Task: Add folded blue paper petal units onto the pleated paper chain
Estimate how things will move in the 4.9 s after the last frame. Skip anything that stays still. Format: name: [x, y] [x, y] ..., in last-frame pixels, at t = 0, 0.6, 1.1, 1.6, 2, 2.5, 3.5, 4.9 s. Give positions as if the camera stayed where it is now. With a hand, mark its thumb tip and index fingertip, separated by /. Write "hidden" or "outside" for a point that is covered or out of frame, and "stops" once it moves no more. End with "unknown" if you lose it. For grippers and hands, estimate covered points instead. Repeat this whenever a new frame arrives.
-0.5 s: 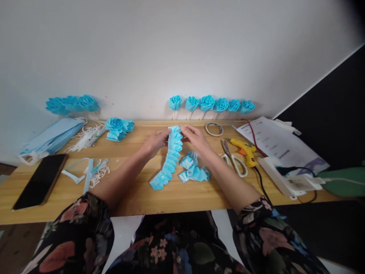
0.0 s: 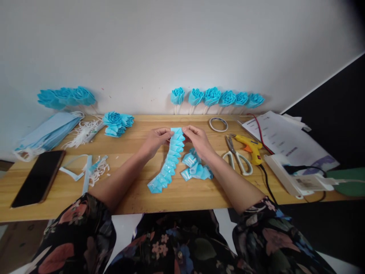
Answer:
pleated blue paper chain: [171, 161] [172, 162] [170, 159] [171, 160] [172, 159] [172, 163] [171, 160] [174, 149]
left hand: [176, 132]/[175, 135] [177, 135]/[176, 140] [172, 130]/[170, 136] [174, 131]/[171, 137] [175, 133]/[172, 137] [179, 138]/[173, 143] [174, 133]/[170, 138] [172, 129]/[169, 135]

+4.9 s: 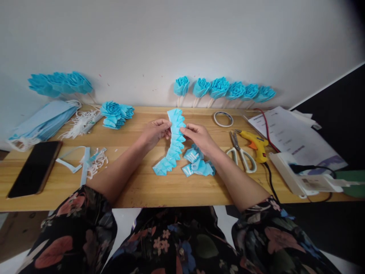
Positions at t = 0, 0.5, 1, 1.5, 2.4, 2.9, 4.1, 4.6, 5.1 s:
pleated blue paper chain: [176, 143] [177, 142] [177, 145] [176, 144] [176, 146] [177, 147] [174, 150] stops
left hand: [175, 122]/[171, 128] [178, 127]/[172, 131] [177, 127]/[171, 131] [177, 127]/[171, 131] [177, 126]/[172, 132] [176, 127]/[172, 131] [177, 130]/[175, 133] [177, 130]/[175, 133] [178, 127]/[177, 134]
right hand: [181, 126]/[184, 135] [185, 122]/[184, 132] [183, 124]/[184, 133] [180, 129]/[183, 134] [187, 125]/[185, 122] [181, 131]/[180, 132] [181, 133]/[177, 131] [183, 130]/[180, 131] [183, 130]/[179, 128]

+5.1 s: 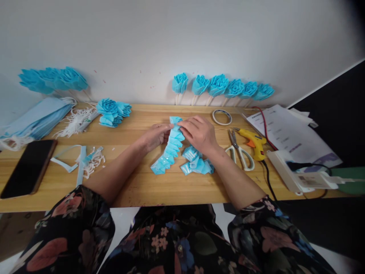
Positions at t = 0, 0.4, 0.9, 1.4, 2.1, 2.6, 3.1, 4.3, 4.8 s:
pleated blue paper chain: [173, 148] [175, 148] [177, 139] [178, 141] [176, 145] [175, 145] [177, 143] [180, 137] [177, 137]
right hand: [182, 128]/[177, 126] [181, 127]/[178, 128] [188, 118]/[184, 110] [180, 128]/[178, 117] [179, 131]/[176, 116] [180, 128]/[178, 113] [183, 128]/[181, 109] [182, 128]/[182, 109] [183, 122]/[182, 109]

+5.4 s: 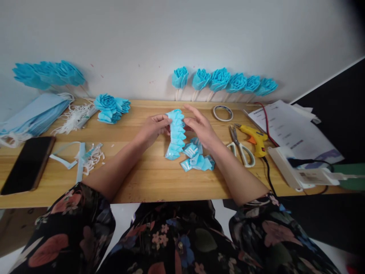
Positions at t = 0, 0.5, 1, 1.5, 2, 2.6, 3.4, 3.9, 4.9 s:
pleated blue paper chain: [177, 130] [177, 124] [175, 121] [178, 118] [176, 116] [176, 117] [174, 113] [171, 108] [162, 106]
left hand: [174, 121]/[170, 125] [173, 119]/[174, 119] [173, 122]/[172, 116] [177, 127]/[176, 118] [173, 119]/[172, 114] [177, 128]/[177, 115] [175, 127]/[176, 115] [175, 121]/[174, 112] [158, 120]/[163, 117]
right hand: [183, 120]/[182, 106] [181, 124]/[180, 109] [181, 122]/[179, 109] [180, 125]/[179, 109] [179, 125]/[178, 110] [181, 123]/[178, 110] [181, 125]/[177, 111] [179, 125]/[176, 113] [179, 127]/[177, 113]

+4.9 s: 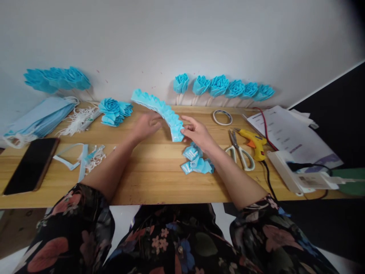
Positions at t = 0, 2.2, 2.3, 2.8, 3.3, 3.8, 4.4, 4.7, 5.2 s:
pleated blue paper chain: [163, 110] [165, 121] stops
folded blue paper petal: hidden [199, 128] [198, 125] [185, 129] [192, 132] [174, 141] [166, 127] [174, 135] [177, 134]
right hand: [180, 130]/[178, 117] [199, 126]/[199, 124] [197, 123]/[195, 117] [186, 127]/[183, 119] [194, 128]/[189, 126] [189, 137]/[179, 140] [188, 135]/[181, 139] [179, 133]/[174, 131] [178, 138]/[181, 138]

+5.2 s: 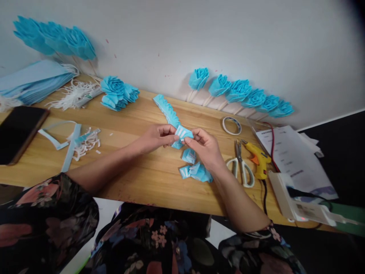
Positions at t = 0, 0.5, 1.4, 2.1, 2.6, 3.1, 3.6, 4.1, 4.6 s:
folded blue paper petal: [184, 135] [182, 143] [180, 145] [179, 143] [179, 140] [179, 143] [179, 143] [179, 142] [185, 136]
left hand: [182, 138]/[176, 140] [181, 143]/[176, 146] [181, 145]/[177, 146] [180, 142]/[176, 143] [178, 134]/[175, 134] [179, 140]/[178, 142] [179, 140]/[177, 145] [177, 136]/[176, 141] [79, 130]/[80, 130]
right hand: [184, 139]/[186, 140] [184, 142]/[186, 145] [181, 144]/[183, 148] [185, 141]/[183, 141] [186, 139]/[185, 142] [184, 142]/[182, 145] [184, 142]/[181, 147] [185, 142]/[184, 145] [192, 135]/[190, 138]

